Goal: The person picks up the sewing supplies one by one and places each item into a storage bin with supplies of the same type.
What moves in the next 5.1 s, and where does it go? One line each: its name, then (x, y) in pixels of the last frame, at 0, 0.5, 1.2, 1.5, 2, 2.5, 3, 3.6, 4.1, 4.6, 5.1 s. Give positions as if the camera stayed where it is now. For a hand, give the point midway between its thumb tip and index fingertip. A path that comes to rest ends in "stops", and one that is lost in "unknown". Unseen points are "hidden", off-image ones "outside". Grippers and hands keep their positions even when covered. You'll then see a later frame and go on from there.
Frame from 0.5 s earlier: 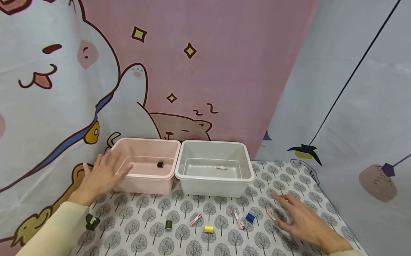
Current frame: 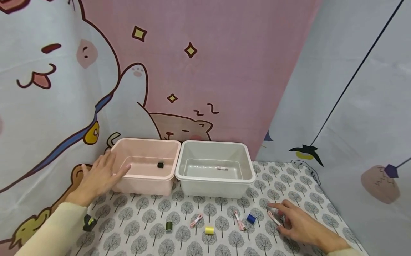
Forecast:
small pink and white sewing clip: (274, 218) (274, 218) (275, 219) (276, 218) (276, 213) (271, 205) (268, 195) (266, 179) (259, 168) (250, 161) (240, 156)
right hand: (276, 217) (276, 218) (275, 220) (277, 219) (277, 214) (273, 205) (272, 196) (271, 180) (265, 170) (255, 162) (245, 157)

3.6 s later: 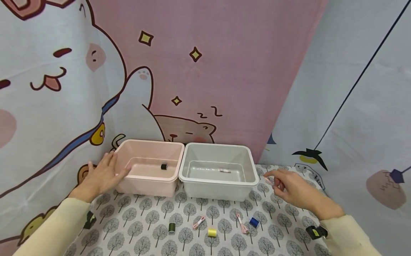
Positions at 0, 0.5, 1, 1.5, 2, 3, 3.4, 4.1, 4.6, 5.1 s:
small pink and white sewing clip: (269, 182) (262, 171) (253, 164) (243, 159) (234, 153) (220, 149) (218, 148) (213, 148) (214, 171) (214, 171)
right hand: (274, 183) (268, 173) (258, 165) (248, 159) (240, 153) (227, 150) (224, 149) (220, 148) (221, 147) (224, 148)

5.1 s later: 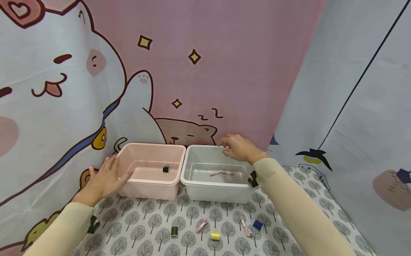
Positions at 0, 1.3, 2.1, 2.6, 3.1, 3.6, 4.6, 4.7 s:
right hand: (225, 150) (232, 164) (240, 172) (244, 176) (252, 180) (259, 185) (267, 200) (267, 202)

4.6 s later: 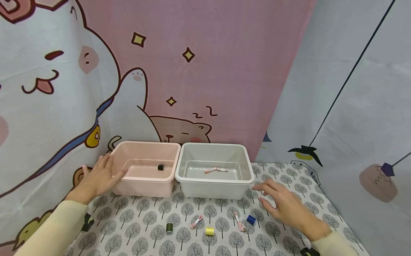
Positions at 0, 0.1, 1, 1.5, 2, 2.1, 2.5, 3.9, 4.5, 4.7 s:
blue thread spool: (251, 220) (251, 220) (251, 220) (251, 220) (251, 220) (251, 220) (251, 219) (251, 220) (247, 216) (244, 215)
right hand: (260, 196) (260, 197) (257, 208) (255, 216) (254, 220) (254, 221) (253, 222) (254, 222) (250, 218) (248, 216)

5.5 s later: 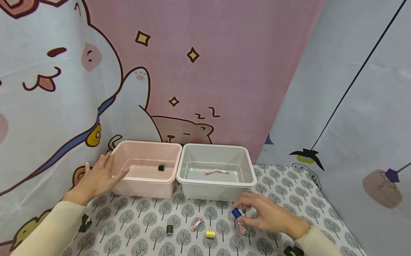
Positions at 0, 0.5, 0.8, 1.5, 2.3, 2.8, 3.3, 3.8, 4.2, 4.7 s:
blue thread spool: (236, 213) (230, 210) (226, 208) (219, 201) (211, 188) (205, 182) (198, 177) (191, 170) (186, 166) (182, 160)
right hand: (238, 216) (232, 214) (229, 211) (223, 204) (215, 191) (209, 185) (200, 180) (194, 173) (189, 168) (184, 162)

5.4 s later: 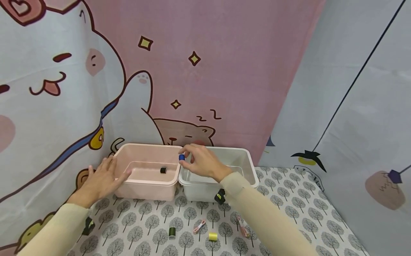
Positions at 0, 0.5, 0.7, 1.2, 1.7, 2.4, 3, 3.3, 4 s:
blue thread spool: (182, 157) (181, 153) (178, 152) (172, 149) (170, 148) (172, 176) stops
right hand: (184, 159) (183, 155) (180, 153) (173, 150) (172, 149) (174, 148) (178, 150) (180, 152) (184, 160)

